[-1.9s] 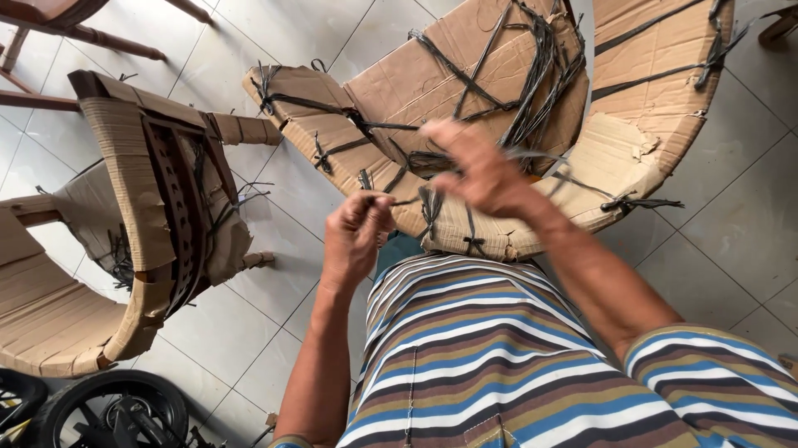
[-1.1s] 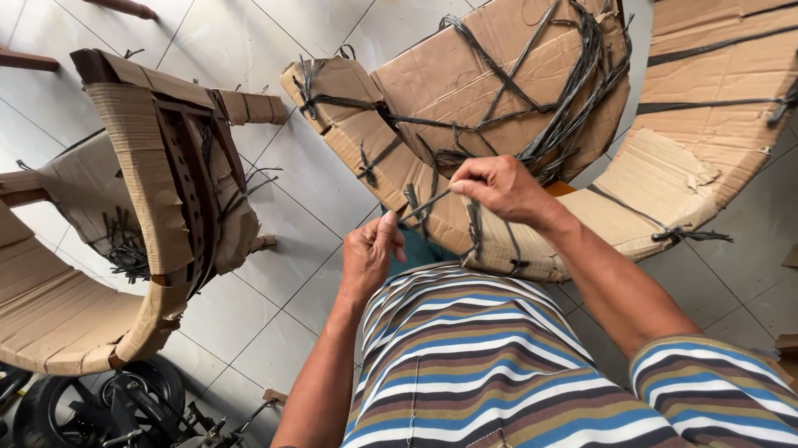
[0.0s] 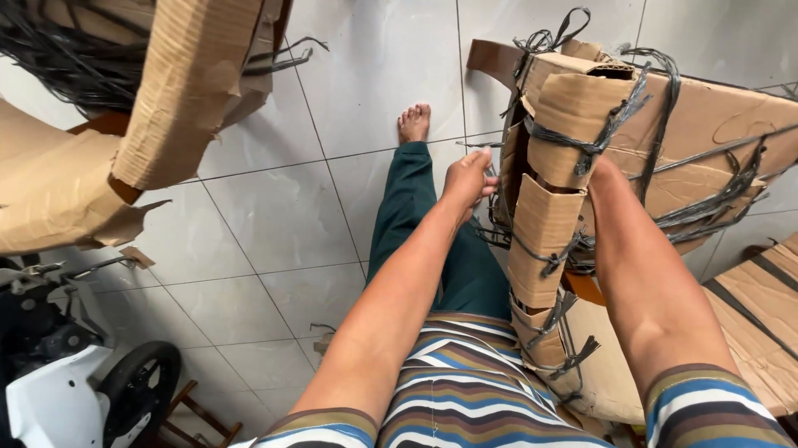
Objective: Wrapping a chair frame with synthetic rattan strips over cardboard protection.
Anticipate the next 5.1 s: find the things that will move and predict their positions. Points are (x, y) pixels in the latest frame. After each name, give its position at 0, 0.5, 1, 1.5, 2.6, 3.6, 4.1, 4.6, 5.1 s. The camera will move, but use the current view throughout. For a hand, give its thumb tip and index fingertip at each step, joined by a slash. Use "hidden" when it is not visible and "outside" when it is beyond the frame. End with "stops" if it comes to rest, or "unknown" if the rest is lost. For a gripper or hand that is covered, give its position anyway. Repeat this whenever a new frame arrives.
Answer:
black synthetic rattan strip: (486, 146) (489, 162) (597, 216) (602, 248) (598, 266) (562, 216) (560, 240) stops
left hand: (487, 154)/(489, 159) (477, 153)/(485, 154) (485, 242)/(494, 246) (612, 263)/(612, 267) (581, 244)/(577, 250) (581, 195)/(551, 224) (578, 220)/(578, 199) (549, 242)/(546, 225) (550, 254)/(531, 252)
right hand: (511, 146)/(510, 152) (546, 164)/(542, 177) (652, 231)/(629, 240) (584, 279)/(577, 260) (636, 301)/(649, 281) (564, 251)/(572, 237) (562, 252)/(556, 243) (565, 256)/(552, 254) (567, 248)/(559, 242)

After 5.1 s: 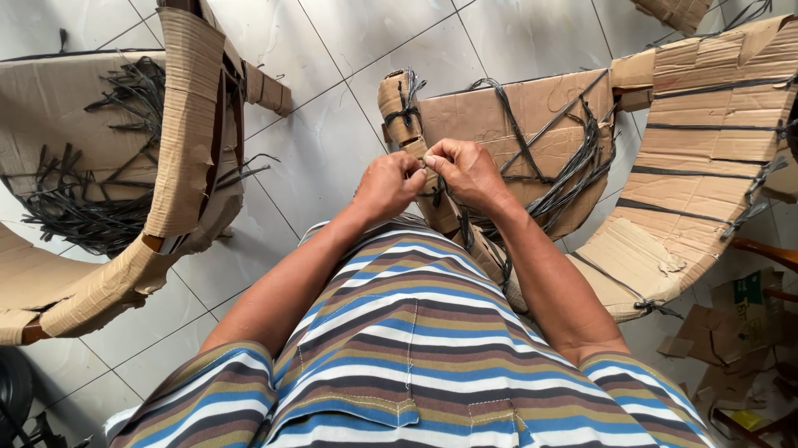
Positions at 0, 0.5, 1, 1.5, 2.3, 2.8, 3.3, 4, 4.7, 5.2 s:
black synthetic rattan strip: (423, 163) (414, 158) (421, 161) (423, 159) (432, 147) (420, 140) (427, 147) (423, 143) stops
left hand: (426, 173)/(420, 182) (414, 150)/(424, 154) (410, 165)/(402, 167) (394, 172)/(385, 181) (428, 156)/(433, 152) (426, 147)/(425, 150) (427, 139)/(424, 147) (419, 129)/(419, 142) (415, 154)/(416, 140) (420, 155)/(412, 154)
right hand: (427, 160)/(423, 160) (425, 157)/(422, 163) (436, 156)/(433, 156) (461, 145)/(461, 153) (444, 130)/(438, 137) (430, 142)/(420, 143) (433, 142)/(429, 147) (428, 145)/(429, 133) (423, 151)/(423, 150) (422, 147)/(421, 153)

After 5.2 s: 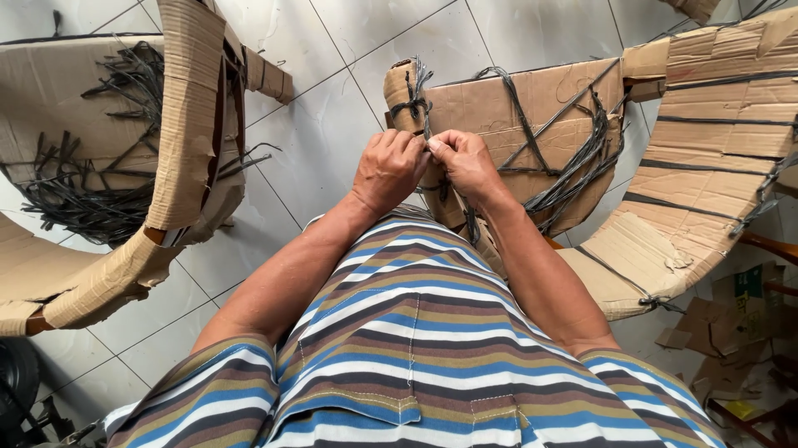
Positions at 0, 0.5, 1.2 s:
left hand: (427, 151)/(419, 150) (420, 153)/(413, 155) (420, 166)/(411, 157)
right hand: (429, 143)/(427, 148) (428, 141)/(426, 143) (444, 138)/(441, 128)

